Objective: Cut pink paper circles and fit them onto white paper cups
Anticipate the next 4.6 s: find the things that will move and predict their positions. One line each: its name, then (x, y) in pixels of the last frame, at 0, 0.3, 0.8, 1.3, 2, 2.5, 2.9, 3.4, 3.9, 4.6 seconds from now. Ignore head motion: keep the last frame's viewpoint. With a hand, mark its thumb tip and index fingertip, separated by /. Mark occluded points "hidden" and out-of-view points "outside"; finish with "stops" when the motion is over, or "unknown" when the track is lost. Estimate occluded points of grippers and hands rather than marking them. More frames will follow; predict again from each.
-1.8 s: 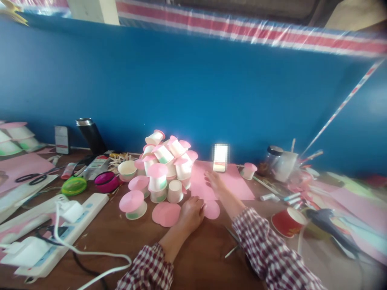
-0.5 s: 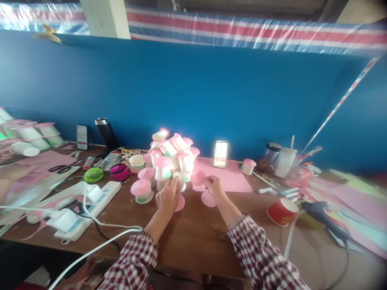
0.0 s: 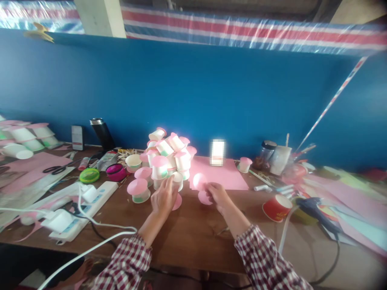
white paper cup: (177, 181) (182, 187) (196, 203) (190, 210) (190, 210) (190, 210) (190, 210) (190, 210) (190, 210) (204, 214)
pink paper circle: (200, 181) (201, 183) (207, 187) (204, 196) (206, 193) (197, 209) (195, 238) (234, 254) (236, 203) (229, 202)
left hand: (177, 185)/(173, 175) (181, 192)/(177, 181) (196, 208)/(194, 195) (200, 200)/(198, 203) (191, 202)/(194, 206) (193, 206)/(194, 208) (195, 236)/(197, 239) (175, 210)/(179, 215) (176, 214)/(175, 211) (204, 222)/(201, 204)
right hand: (204, 183)/(207, 190) (204, 188)/(206, 193) (209, 191)/(209, 196) (206, 197)/(204, 201) (209, 197)/(208, 199) (210, 208)/(206, 204) (198, 228)/(194, 225) (243, 244)/(232, 237) (247, 200)/(244, 197) (237, 199)/(238, 191)

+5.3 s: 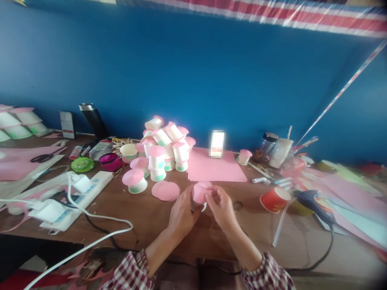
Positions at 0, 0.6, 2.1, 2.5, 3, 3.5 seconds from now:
white paper cup: (199, 201) (200, 202) (175, 176) stops
pink paper circle: (203, 192) (202, 192) (174, 168) stops
left hand: (199, 205)/(193, 186) (196, 206)/(196, 187) (186, 219)/(190, 216) (186, 218)/(191, 214) (197, 222)/(201, 220) (233, 203)/(239, 201)
right hand: (207, 194)/(207, 190) (203, 204)/(209, 185) (172, 175)/(177, 161) (177, 178)/(180, 163) (203, 209)/(201, 193) (238, 212)/(234, 192)

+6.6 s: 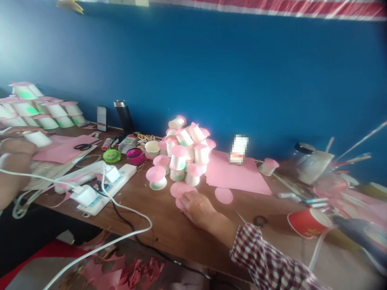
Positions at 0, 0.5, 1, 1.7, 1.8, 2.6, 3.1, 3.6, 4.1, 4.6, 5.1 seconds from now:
pink paper circle: (184, 203) (184, 218) (193, 230) (211, 240) (212, 243) (203, 221) (207, 218) hidden hidden hidden hidden
pink paper circle: (179, 189) (179, 189) (181, 203) (195, 223) (195, 225) (204, 220) (208, 217) (203, 214) (210, 213) (214, 215) (242, 197)
pink paper circle: (224, 195) (224, 195) (224, 195) (224, 195) (224, 195) (224, 195) (223, 195) (220, 192) (212, 219) (211, 216) hidden
right hand: (182, 209)/(182, 203) (179, 208)/(179, 201) (185, 205)/(181, 196) (202, 223)/(195, 215) (204, 222)/(196, 217) (219, 221)/(212, 218) (224, 204)/(221, 198) (229, 197)/(227, 201) (217, 224)/(213, 219) (220, 219)/(213, 215) (250, 196)/(246, 191)

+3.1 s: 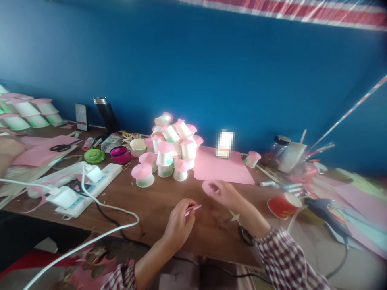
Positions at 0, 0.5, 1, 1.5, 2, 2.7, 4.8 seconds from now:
pink paper circle: (193, 208) (188, 205) (194, 204) (199, 205) (226, 187) (235, 190) (251, 175)
pink paper circle: (210, 188) (207, 185) (199, 211) (198, 208) hidden hidden hidden
left hand: (192, 210)/(197, 208) (189, 202)/(189, 197) (192, 198)/(194, 197) (193, 210)/(199, 207) (197, 211)/(197, 215) (203, 217)/(202, 223) (237, 203)/(246, 200)
right hand: (209, 196)/(207, 190) (214, 189)/(213, 192) (201, 214)/(197, 210) (205, 209)/(198, 207) (233, 186)/(230, 182) (243, 193)/(237, 183) unknown

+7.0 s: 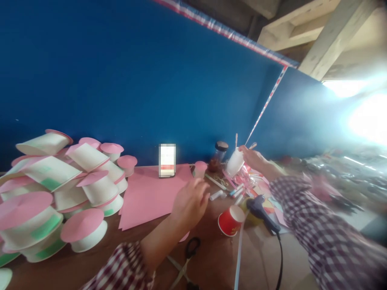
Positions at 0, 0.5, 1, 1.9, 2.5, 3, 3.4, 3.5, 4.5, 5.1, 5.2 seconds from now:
stack of white paper cups: (235, 162) (235, 159) (237, 158) (238, 158) (250, 133) outside hidden hidden outside outside outside
left hand: (205, 193)/(209, 187) (230, 174)/(230, 173) (231, 163)/(231, 159) (234, 170)/(233, 158) (226, 173)/(223, 162) (77, 254)/(134, 228) outside outside outside/(23, 283) outside outside

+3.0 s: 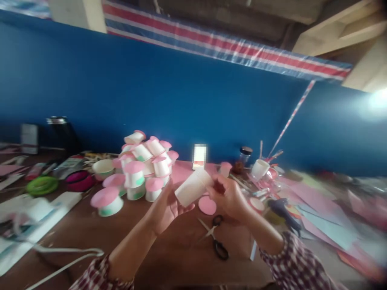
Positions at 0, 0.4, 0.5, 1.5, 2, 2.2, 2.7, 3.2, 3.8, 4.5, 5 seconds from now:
stack of white paper cups: (193, 188) (148, 220) (145, 227) (142, 216) (132, 224) (122, 226) (111, 229) (110, 234) stops
left hand: (174, 179)/(191, 180) (149, 226)/(145, 207) (148, 236)/(143, 213) (149, 215)/(139, 198) (138, 223)/(131, 205) (130, 226)/(120, 208) (126, 228)/(104, 211) (136, 244)/(125, 226) outside/(205, 277) outside unknown
right hand: (210, 187)/(211, 189) (165, 227)/(167, 219) (162, 230)/(165, 229) (184, 243)/(183, 231) (196, 263)/(193, 251) (203, 271)/(200, 260) (210, 278)/(205, 265) (206, 284)/(202, 270) outside outside/(205, 281) unknown

